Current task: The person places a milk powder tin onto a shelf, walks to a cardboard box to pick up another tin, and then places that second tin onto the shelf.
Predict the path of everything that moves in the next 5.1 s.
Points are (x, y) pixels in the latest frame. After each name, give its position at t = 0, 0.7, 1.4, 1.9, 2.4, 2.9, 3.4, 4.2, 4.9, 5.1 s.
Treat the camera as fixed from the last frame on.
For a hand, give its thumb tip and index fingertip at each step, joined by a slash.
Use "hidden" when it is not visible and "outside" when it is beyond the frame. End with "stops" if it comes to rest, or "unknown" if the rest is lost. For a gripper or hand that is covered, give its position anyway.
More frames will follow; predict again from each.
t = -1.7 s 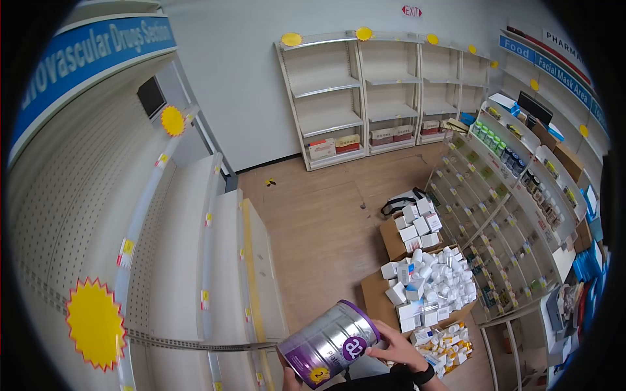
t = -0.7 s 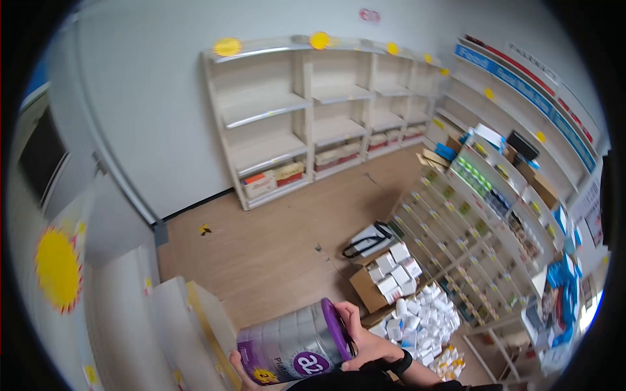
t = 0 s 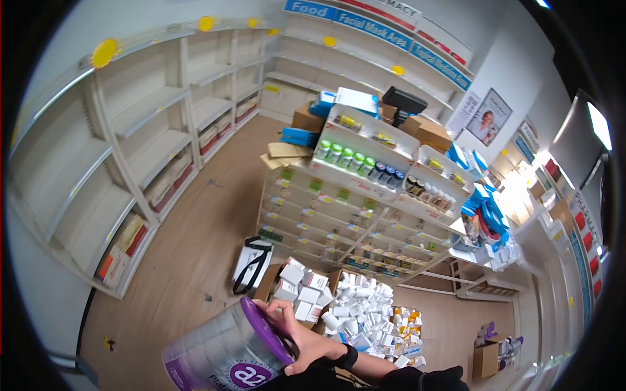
purple and silver a2 milk powder tin: (229, 350) (138, 187) (161, 135) (173, 101) (177, 87) (214, 77) (248, 74) (281, 68) (333, 79) (342, 83)
left hand: (162, 355)/(142, 333) (78, 186)/(79, 188) (145, 143)/(146, 146) (160, 106)/(160, 104) (164, 94)/(167, 91) (203, 79)/(205, 79) (238, 76)/(239, 76) (275, 70)/(282, 69) (324, 77)/(330, 78) (334, 81)/(340, 82)
right hand: (287, 373)/(265, 307) (153, 203)/(174, 171) (169, 132)/(183, 128) (182, 95)/(193, 100) (182, 82)/(195, 86) (214, 78)/(230, 76) (244, 74)/(260, 69) (278, 69)/(286, 66) (327, 79)/(338, 79) (335, 81)/(346, 82)

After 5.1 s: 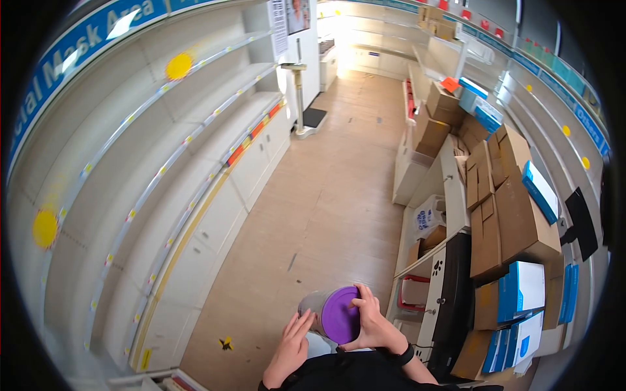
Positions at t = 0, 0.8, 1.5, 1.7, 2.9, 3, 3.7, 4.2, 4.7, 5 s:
purple and silver a2 milk powder tin: (332, 313) (269, 189) (303, 108) (315, 92) (347, 53) (350, 53) (365, 48) (366, 40) (381, 42) (374, 37)
left hand: (304, 338)/(314, 317) (258, 186)/(263, 184) (286, 111)/(287, 117) (293, 99)/(294, 106) (339, 46)/(338, 49) (342, 47)/(341, 49) (357, 45)/(357, 49) (358, 42)/(358, 44) (370, 44)/(368, 46) (369, 39)/(367, 39)
right hand: (343, 345)/(351, 303) (270, 217)/(274, 180) (310, 114)/(321, 93) (320, 95)/(334, 79) (345, 62)/(359, 60) (348, 60)/(363, 59) (365, 52)/(370, 48) (369, 41)/(371, 35) (378, 41)/(381, 39) (378, 35)/(380, 34)

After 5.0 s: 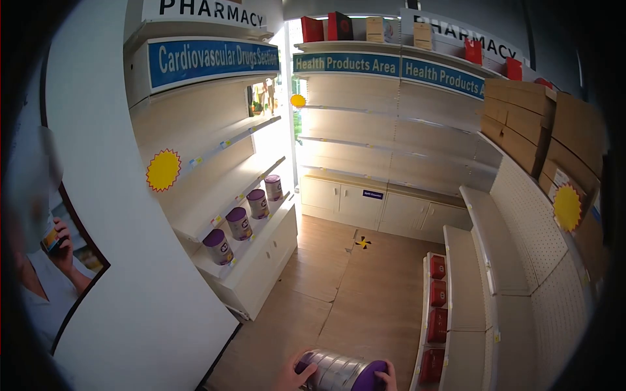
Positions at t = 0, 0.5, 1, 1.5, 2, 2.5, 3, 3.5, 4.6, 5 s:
purple and silver a2 milk powder tin: (340, 374) (304, 293) (267, 231) (238, 207) (225, 195) (204, 197) (200, 208) stops
left hand: (314, 365)/(309, 351) (278, 284)/(277, 277) (242, 218)/(234, 211) (233, 193)/(218, 197) (208, 203)/(198, 203) (199, 210)/(198, 207) (197, 214)/(199, 211) (198, 220)/(203, 219) (202, 222)/(207, 221) (221, 174)/(221, 172)
right hand: outside/(376, 375) (313, 313)/(327, 269) (277, 233)/(284, 211) (257, 201)/(240, 187) (234, 173)/(228, 169) (210, 182)/(201, 166) (206, 191)/(192, 186) (206, 191)/(191, 190) (208, 191)/(195, 188) (209, 189)/(198, 186)

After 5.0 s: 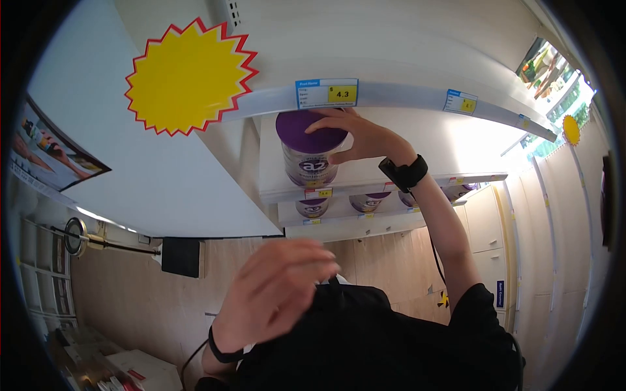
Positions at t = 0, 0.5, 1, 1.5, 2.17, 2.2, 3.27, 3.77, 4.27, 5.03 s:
left hand: (313, 278)/(326, 268) (378, 387)/(368, 380) (221, 327)/(220, 322) (158, 360)/(156, 358) (100, 328)/(102, 327) (96, 325)/(98, 324) (82, 341)/(85, 343) (68, 325)/(70, 327) (63, 318)/(64, 318) (48, 304)/(49, 304)
right hand: (334, 161)/(313, 137) (347, 183)/(336, 171) (277, 267)/(279, 261) (137, 322)/(140, 318) (91, 293)/(91, 292) (89, 291)/(89, 289) (75, 315)/(75, 310) (67, 302)/(66, 301) (66, 296)/(65, 295) (43, 288)/(43, 287)

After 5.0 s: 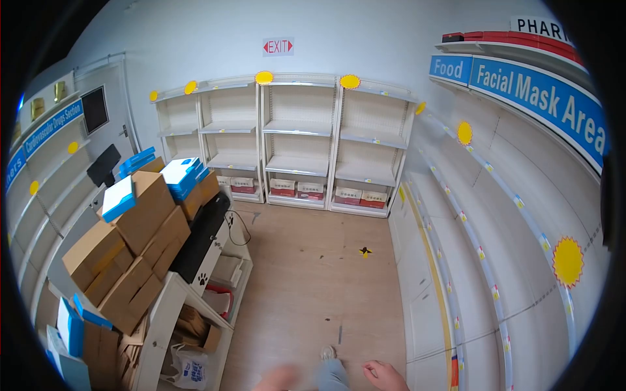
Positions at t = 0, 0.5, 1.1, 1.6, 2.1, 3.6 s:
left hand: (300, 375)/(298, 369) (327, 273)/(324, 273) (304, 221)/(301, 222) (287, 186)/(284, 188) (281, 160)/(280, 163) (204, 144)/(202, 146)
right hand: (366, 370)/(364, 364) (377, 258)/(377, 258) (344, 199)/(345, 201) (331, 178)/(333, 179) (312, 155)/(315, 157) (219, 138)/(219, 139)

